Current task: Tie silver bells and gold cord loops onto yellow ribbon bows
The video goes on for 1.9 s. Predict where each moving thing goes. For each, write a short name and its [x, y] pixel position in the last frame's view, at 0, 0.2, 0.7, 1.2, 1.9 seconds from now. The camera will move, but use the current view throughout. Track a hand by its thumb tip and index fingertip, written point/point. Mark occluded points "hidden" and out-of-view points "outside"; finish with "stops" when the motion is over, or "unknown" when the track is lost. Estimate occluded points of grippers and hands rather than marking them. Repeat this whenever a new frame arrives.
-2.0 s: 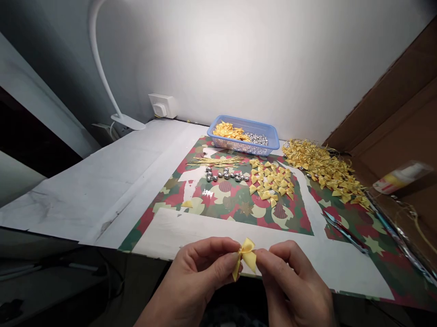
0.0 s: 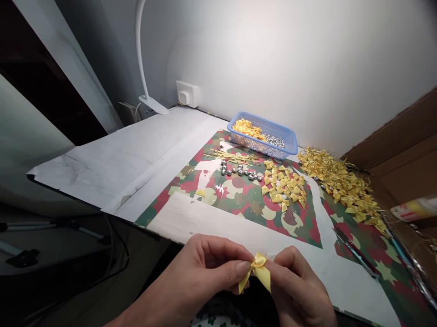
right hand: [268, 276]/[252, 268] [267, 273]/[252, 272] [263, 272]/[250, 270] [263, 272]/[254, 271] [259, 273]/[253, 280]

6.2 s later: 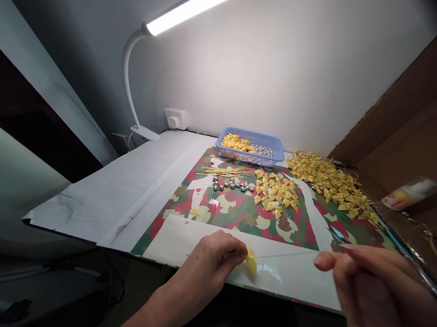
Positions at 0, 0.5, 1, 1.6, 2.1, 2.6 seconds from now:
yellow ribbon bow: [250, 260] [245, 249] [245, 249] [245, 249] [245, 249] hidden
silver bell: hidden hidden hidden [245, 231] [240, 249] [246, 250]
sewing needle with thread: [271, 237] [266, 228] [263, 231] [256, 238] [241, 253] hidden
left hand: [239, 254]/[248, 263] [231, 205]/[239, 210] [251, 191]/[250, 184] [249, 229]/[243, 228] [247, 253]/[237, 237] [234, 258]/[239, 223]

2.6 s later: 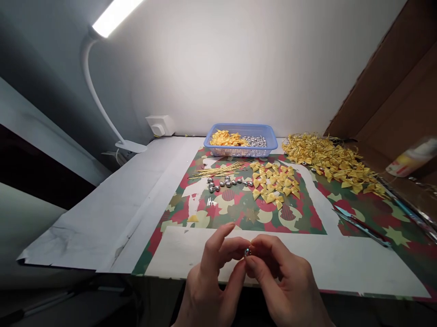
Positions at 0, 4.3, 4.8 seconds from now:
left hand: [237, 261]/[234, 227] [245, 270]/[258, 277] [243, 270]/[254, 272]

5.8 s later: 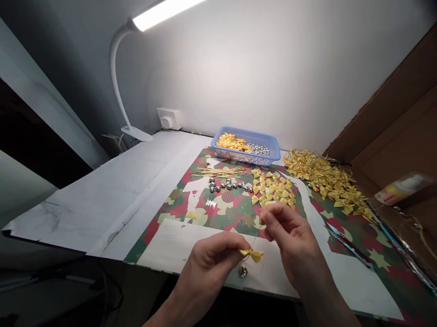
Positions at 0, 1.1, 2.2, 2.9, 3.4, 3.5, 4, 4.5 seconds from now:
yellow ribbon bow: [251, 254] [250, 254] [244, 256] [246, 261] [245, 261] [245, 261] [248, 271] [247, 296]
silver bell: [243, 272] [243, 265] [246, 264] [245, 267] [244, 269] [244, 267] [245, 276] [241, 297]
sewing needle with thread: [260, 224] [321, 193] hidden hidden hidden hidden hidden [314, 208]
left hand: [248, 248]/[253, 258] [250, 244]/[249, 259] [247, 260]/[247, 242] [248, 272]/[249, 239] [250, 275]/[251, 245] [250, 274]/[251, 245] [258, 279]/[257, 267] [259, 309]/[252, 277]
right hand: [261, 215]/[263, 229] [332, 177]/[332, 186] [249, 251]/[252, 277] [252, 253]/[259, 283] [254, 255]/[259, 284] [254, 255]/[260, 284] [263, 252]/[259, 263] [319, 208]/[316, 206]

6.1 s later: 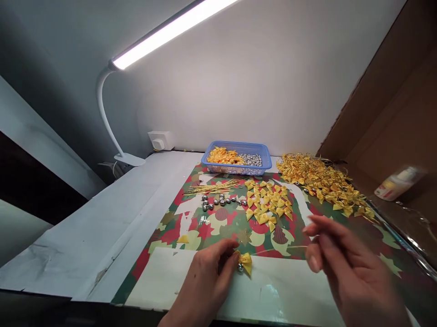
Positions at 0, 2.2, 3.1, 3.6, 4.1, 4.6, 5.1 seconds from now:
yellow ribbon bow: [244, 262] [265, 255] stops
silver bell: [240, 268] [267, 261] stops
gold cord: hidden hidden [252, 301] [257, 287] [247, 298] [250, 293] [248, 293]
sewing needle with thread: hidden hidden hidden [259, 265] [251, 274] [255, 270] [253, 271]
left hand: [238, 253]/[242, 251] [228, 170]/[226, 166] [264, 300]/[269, 307] [257, 284]/[262, 292] [259, 299]/[263, 326] [257, 300]/[262, 298] [255, 302]/[259, 299]

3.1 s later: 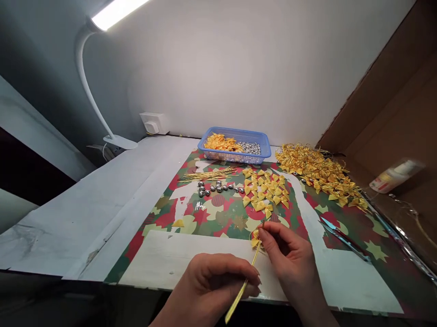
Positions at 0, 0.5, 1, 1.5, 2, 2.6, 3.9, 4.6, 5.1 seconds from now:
gold cord: [245, 282] [251, 270] [241, 280] [243, 275] [241, 275] [241, 274] [241, 275] [244, 280] [252, 280]
sewing needle with thread: hidden [253, 250] [246, 258] [250, 254] [247, 255] [244, 255] hidden hidden hidden
left hand: [258, 282]/[262, 289] [251, 267]/[256, 274] [252, 281]/[255, 305] [251, 282]/[255, 280] [248, 284]/[252, 281] [246, 274]/[251, 276] [241, 274]/[246, 281] [245, 255]/[240, 297] [249, 273]/[252, 297]
right hand: [261, 230]/[256, 234] [264, 259]/[249, 251] [258, 278]/[241, 268] [260, 278]/[245, 263] [255, 278]/[244, 262] [255, 279]/[241, 261] [242, 273]/[242, 280] [253, 276]/[261, 294] [256, 279]/[262, 295]

